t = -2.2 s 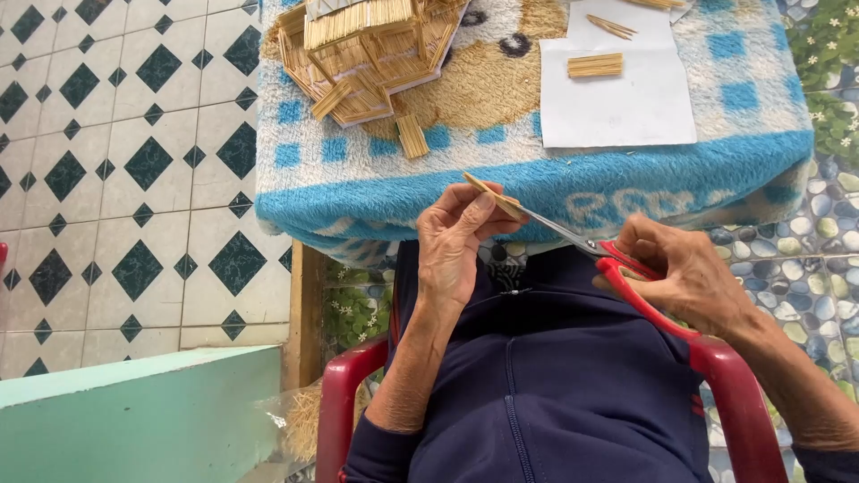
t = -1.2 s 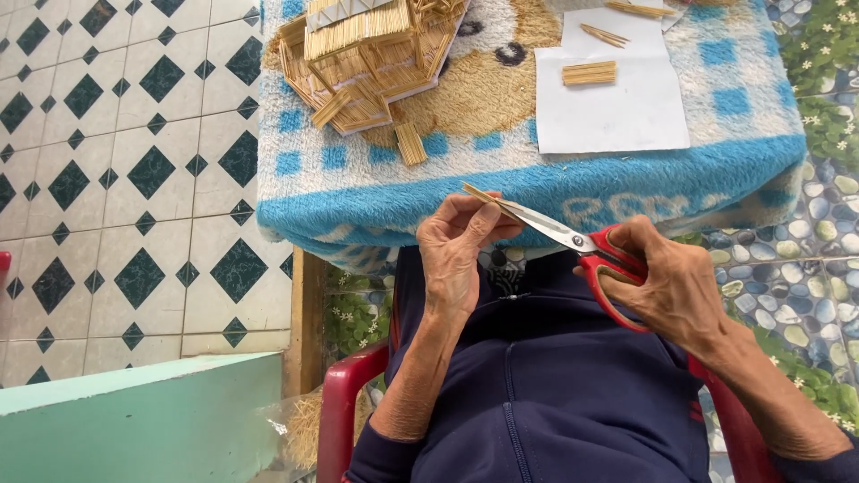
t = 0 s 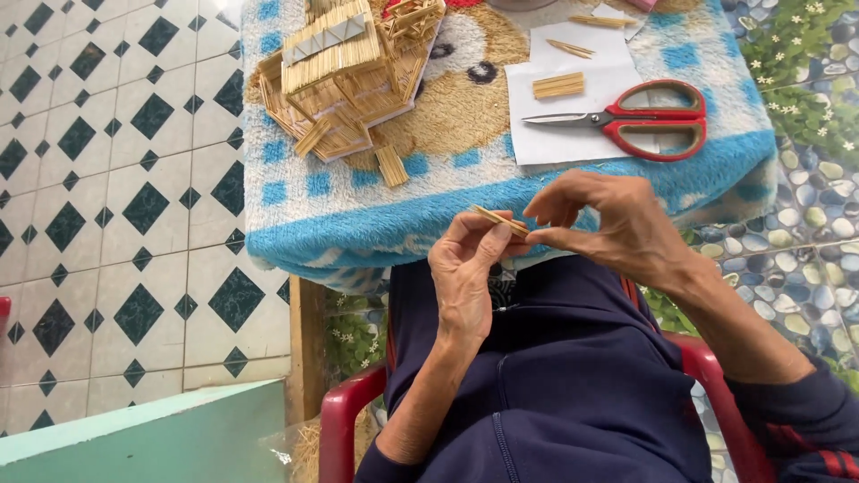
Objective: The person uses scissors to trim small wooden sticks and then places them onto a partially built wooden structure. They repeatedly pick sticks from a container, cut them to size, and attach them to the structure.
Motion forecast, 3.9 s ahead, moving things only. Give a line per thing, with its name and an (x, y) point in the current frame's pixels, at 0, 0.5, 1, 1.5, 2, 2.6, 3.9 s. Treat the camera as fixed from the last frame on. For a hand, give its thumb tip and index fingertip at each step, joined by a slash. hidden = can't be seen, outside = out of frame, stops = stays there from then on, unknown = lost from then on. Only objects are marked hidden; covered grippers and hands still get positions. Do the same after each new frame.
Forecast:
small bunch of wooden sticks: (502, 223) (508, 223) (493, 225) (476, 214) (491, 214) (498, 205) (491, 222)
left hand: (507, 224)/(509, 216) (525, 233)/(516, 224) (508, 233)/(502, 224) (486, 212)/(483, 206) (494, 210)/(491, 210) (500, 201)/(499, 199) (479, 222)/(481, 211)
right hand: (531, 239)/(529, 217) (530, 234)/(533, 232) (522, 241)/(530, 241) (588, 174)/(588, 159) outside (605, 37)/(599, 41) (523, 215)/(515, 223)

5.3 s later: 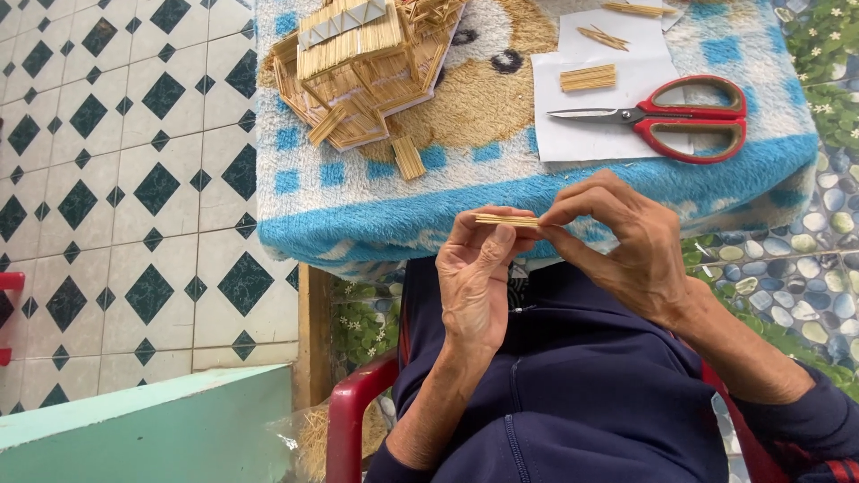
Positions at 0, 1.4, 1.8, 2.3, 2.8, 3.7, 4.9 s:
red-handled scissors: (647, 117) (647, 117) (647, 117) (647, 117) (647, 117) (654, 109) (598, 195)
small bunch of wooden sticks: (507, 220) (532, 169) (515, 154) (494, 147) (489, 153) (496, 151) (486, 154)
left hand: (509, 226)/(506, 214) (539, 159)/(535, 150) (519, 153)/(521, 161) (495, 153)/(493, 147) (490, 154)/(485, 152) (481, 148)/(487, 147) (471, 159)/(475, 155)
right hand: (542, 227)/(549, 220) (530, 134)/(532, 131) (519, 149)/(513, 124) (521, 137)/(526, 140) (504, 169)/(504, 154) (701, 128)/(699, 91) (610, 233)/(614, 169)

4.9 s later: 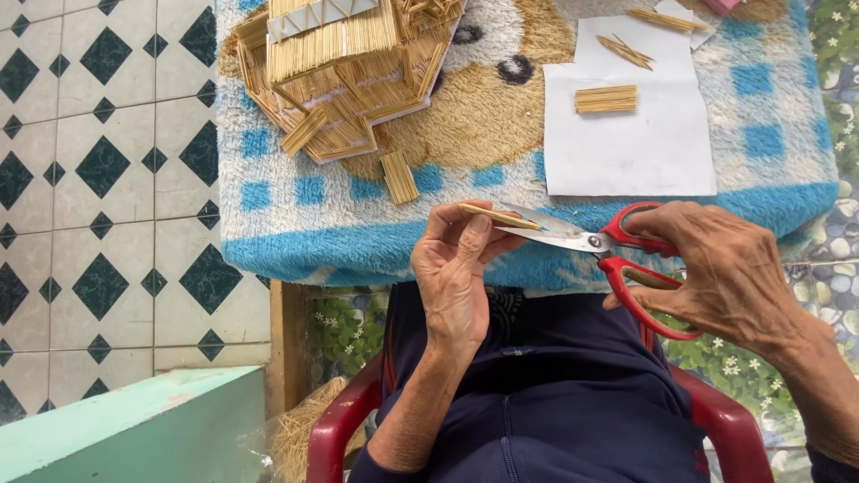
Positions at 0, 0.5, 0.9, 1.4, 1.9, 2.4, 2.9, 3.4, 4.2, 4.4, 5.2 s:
red-handled scissors: (612, 247) (609, 248) (605, 250) (611, 255) (618, 260) (618, 263) (617, 262) (615, 252) (665, 153) stops
small bunch of wooden sticks: (499, 216) (501, 218) (502, 220) (508, 223) (513, 225) (517, 226) (519, 226) (516, 223) (543, 218) (540, 223) (500, 211)
left hand: (482, 223)/(485, 214) (487, 224)/(487, 217) (488, 224)/(485, 218) (494, 226)/(493, 220) (481, 222)/(498, 214) (487, 222)/(501, 214) (488, 220)/(500, 214) (482, 213)/(493, 208) (512, 205)/(522, 206) (521, 214)/(538, 212) (496, 210)/(490, 194)
right hand: (623, 293)/(635, 224) (610, 302)/(627, 228) (601, 306)/(620, 233) (620, 277)/(628, 240) (626, 283)/(637, 246) (631, 285)/(646, 259) (626, 285)/(643, 257) (628, 291)/(637, 263) (633, 209)/(625, 184) (561, 243)/(559, 236) (648, 98)/(652, 104)

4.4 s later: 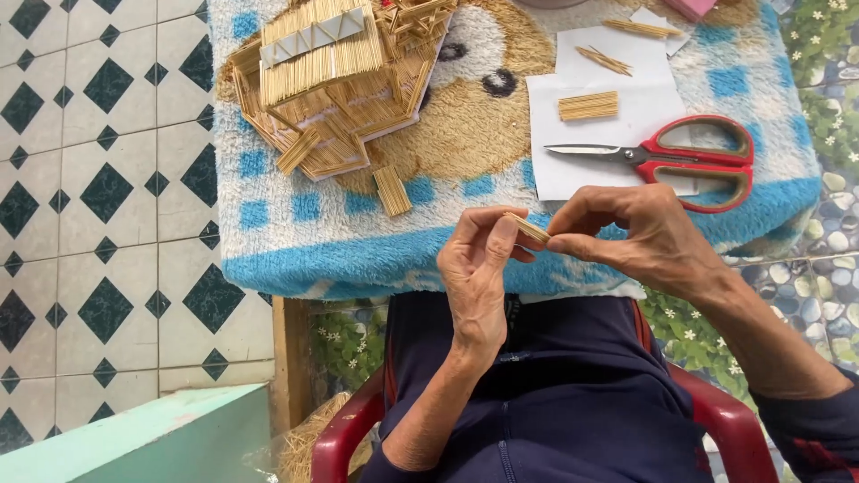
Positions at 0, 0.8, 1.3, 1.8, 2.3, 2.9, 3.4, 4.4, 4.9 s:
small bunch of wooden sticks: (528, 228) (489, 218) (517, 224) (509, 226) (524, 232) (503, 219) (521, 226) outside outside
left hand: (508, 221)/(524, 218) (484, 218)/(478, 202) (500, 227)/(502, 211) (508, 238)/(506, 208) (513, 240)/(512, 229) (491, 223)/(490, 216) (527, 231)/(526, 223) (514, 9)/outside outside
right hand: (549, 247)/(547, 240) (626, 105)/(630, 110) (621, 58)/(623, 59) (542, 233)/(539, 224) (569, 224)/(553, 217) (558, 234)/(553, 221) (544, 235)/(533, 232) outside outside

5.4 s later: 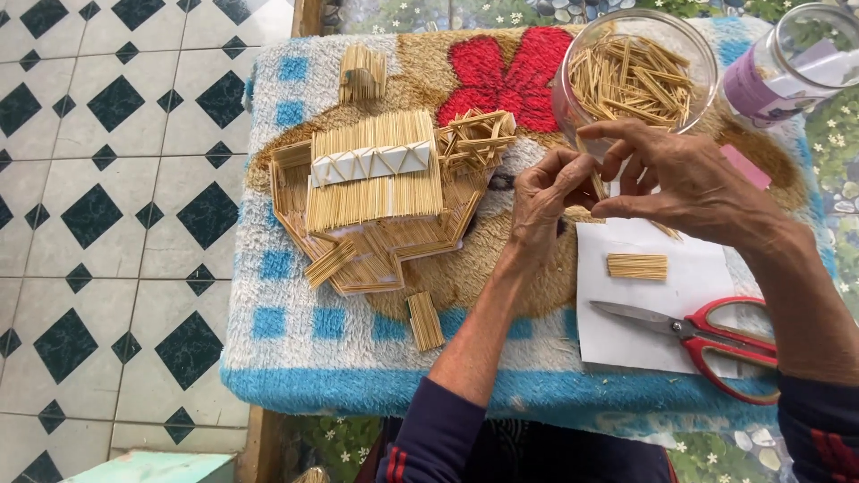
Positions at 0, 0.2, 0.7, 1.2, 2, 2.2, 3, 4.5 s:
small bunch of wooden sticks: (593, 174) (596, 173) (604, 190) (604, 195) (603, 198) (602, 196) hidden (604, 190)
left hand: (588, 160)/(591, 173) (593, 164)/(599, 178) (597, 164)/(605, 181) (595, 176)/(601, 193) (593, 177)/(599, 192) (595, 173)/(599, 193) (593, 184)/(604, 197) (601, 169)/(617, 173)
right hand: (599, 212)/(580, 139) (601, 220)/(581, 135) (550, 126)/(548, 117) (484, 142)/(482, 132) (482, 144)/(483, 136) (469, 143)/(485, 130) (474, 129)/(480, 134) (593, 146)/(590, 145)

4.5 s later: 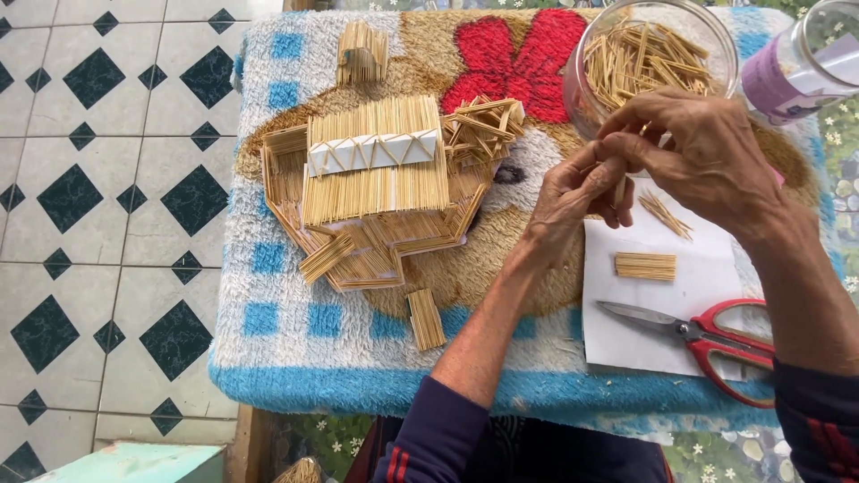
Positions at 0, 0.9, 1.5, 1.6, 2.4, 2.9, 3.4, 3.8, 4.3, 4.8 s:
small bunch of wooden sticks: (619, 185) (610, 177) (607, 187) (607, 188) (619, 166) (626, 166) (608, 147) (620, 142) (482, 126) (480, 120)
trimmed wooden stick: hidden hidden (465, 119) (466, 123) (484, 107) stops
left hand: (618, 163)/(634, 167) (607, 153)/(614, 170) (607, 157)/(618, 171) (607, 157)/(617, 170) (617, 156)/(626, 163) (623, 163)/(625, 162) (613, 161)/(608, 160) (606, 156)/(617, 141) (593, 164)/(597, 162) (563, 166)/(569, 156)
right hand: (609, 138)/(605, 137) (495, 91)/(500, 91) (477, 128)/(500, 118) (481, 127)/(494, 117) (667, 183)/(664, 161) (620, 216)/(629, 101) (615, 172)/(631, 173) (620, 126)/(635, 127) (514, 126)/(517, 130) (508, 125)/(508, 128)

